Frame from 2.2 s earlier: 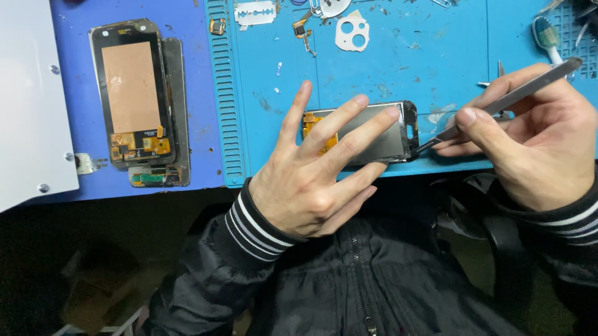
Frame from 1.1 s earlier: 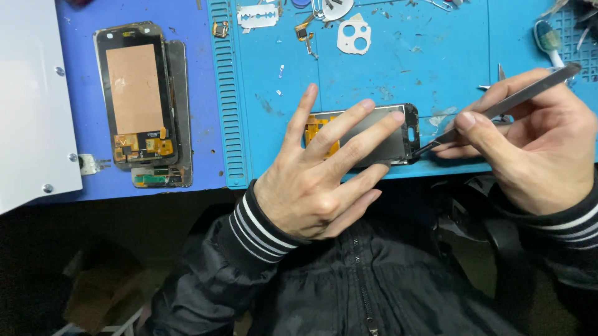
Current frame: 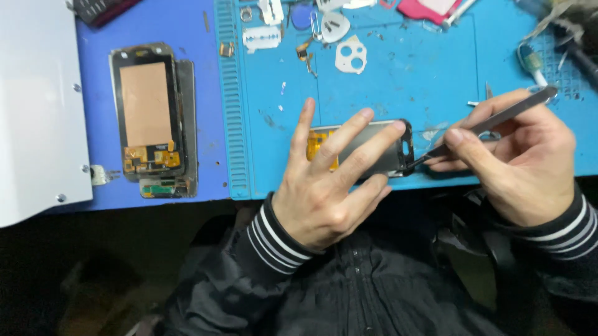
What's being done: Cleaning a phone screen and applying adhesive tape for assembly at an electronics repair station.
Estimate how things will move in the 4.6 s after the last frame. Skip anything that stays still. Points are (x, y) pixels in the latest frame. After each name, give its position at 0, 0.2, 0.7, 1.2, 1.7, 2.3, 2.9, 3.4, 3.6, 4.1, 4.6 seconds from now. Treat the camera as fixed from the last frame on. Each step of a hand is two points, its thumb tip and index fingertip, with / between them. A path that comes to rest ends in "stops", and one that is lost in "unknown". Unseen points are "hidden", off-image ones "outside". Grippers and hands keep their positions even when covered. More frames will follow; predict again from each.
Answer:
metal tweezers: (486, 126) (484, 107) (473, 114) (473, 114) (479, 116) (491, 120) (493, 125) (499, 128) (497, 128) (494, 128) (449, 218)
small white tape strip: (395, 174) (395, 174) (395, 174) (395, 174) (391, 157) (264, 128) (286, 119) stops
left hand: (394, 176)/(375, 182) (405, 157)/(382, 167) (409, 154)/(390, 167) (407, 151)/(385, 167) (389, 160)/(373, 169) (266, 134)/(267, 141) (301, 128)/(290, 137) (386, 171)/(392, 108) (389, 154)/(388, 134) (394, 152)/(378, 172) (405, 175)/(389, 162)
right hand: (449, 135)/(465, 124) (450, 122)/(466, 106) (448, 123)/(460, 110) (451, 123)/(461, 110) (453, 127)/(468, 112) (458, 123)/(475, 116) (463, 125)/(480, 122) (470, 124)/(486, 118) (468, 123)/(485, 118) (466, 124)/(484, 119) (447, 248)/(449, 225)

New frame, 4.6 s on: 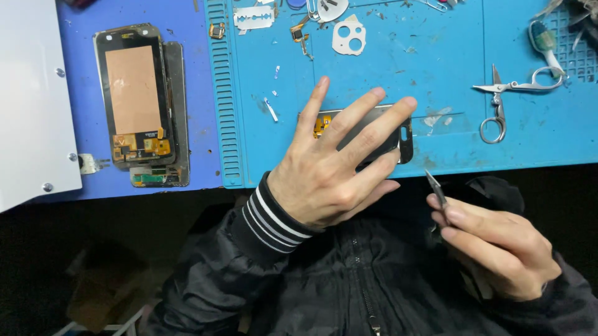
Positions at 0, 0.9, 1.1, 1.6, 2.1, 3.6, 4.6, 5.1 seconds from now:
metal tweezers: (447, 217) (431, 224) (432, 226) (431, 226) (431, 227) (430, 225) (432, 226) (455, 238)
right hand: (443, 247)/(447, 224) (419, 221)/(417, 215) (420, 224)/(418, 217) (416, 219)/(414, 211) (414, 220)/(415, 213) (423, 220)/(414, 213) (414, 219)/(413, 214) (423, 209)/(434, 209)

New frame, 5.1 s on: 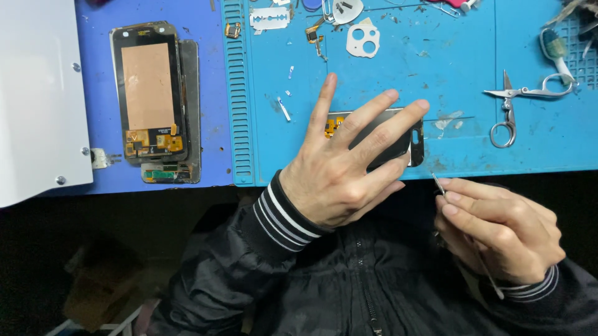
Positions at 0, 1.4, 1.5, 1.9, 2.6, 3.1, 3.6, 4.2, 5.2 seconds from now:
metal tweezers: (467, 238) (490, 51) (489, 49) (482, 51) (455, 42) (448, 44) stops
left hand: (409, 173)/(397, 160) (425, 194)/(417, 118) (426, 194)/(417, 120) (421, 191)/(414, 122) stops
right hand: (434, 208)/(446, 209) (452, 68)/(484, 46) (451, 69)/(483, 46) (447, 71)/(479, 46) (436, 56)/(457, 26) (431, 63)/(441, 45) stops

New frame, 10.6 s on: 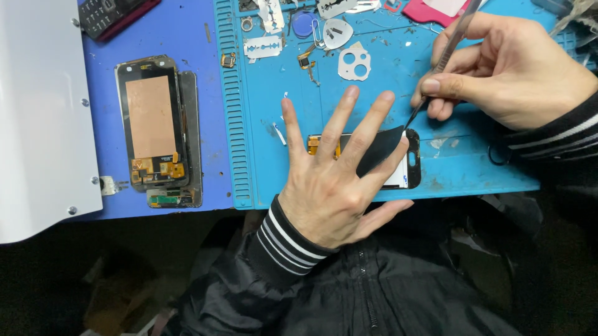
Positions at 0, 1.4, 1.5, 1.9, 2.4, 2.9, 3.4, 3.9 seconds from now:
metal tweezers: (442, 63) (445, 64) (444, 64) (505, 107) (501, 253) (477, 238) (483, 237) (481, 234)
left hand: (417, 203)/(407, 139) (416, 204)/(408, 141) (417, 204)/(408, 141) (415, 201)/(406, 137) (422, 199)/(406, 160) (421, 204)/(411, 170) stops
right hand: (426, 84)/(434, 67) (428, 85)/(438, 68) (428, 83)/(439, 64) (503, 92)/(496, 98) (460, 235)/(473, 221) (450, 229)/(459, 220) (459, 233)/(464, 218) (457, 231)/(462, 215)

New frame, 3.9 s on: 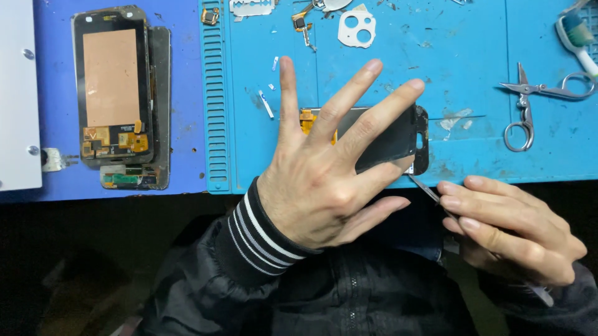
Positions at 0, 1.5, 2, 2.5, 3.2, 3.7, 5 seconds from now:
metal tweezers: (479, 238) (444, 244) (444, 245) (448, 248) (458, 249) (456, 249) (468, 246)
right hand: (452, 235)/(460, 217) (424, 238)/(435, 234) (422, 236)/(433, 232) (431, 248)/(439, 233) (434, 251)/(447, 228) (431, 244)/(446, 231) (455, 247)/(449, 218)

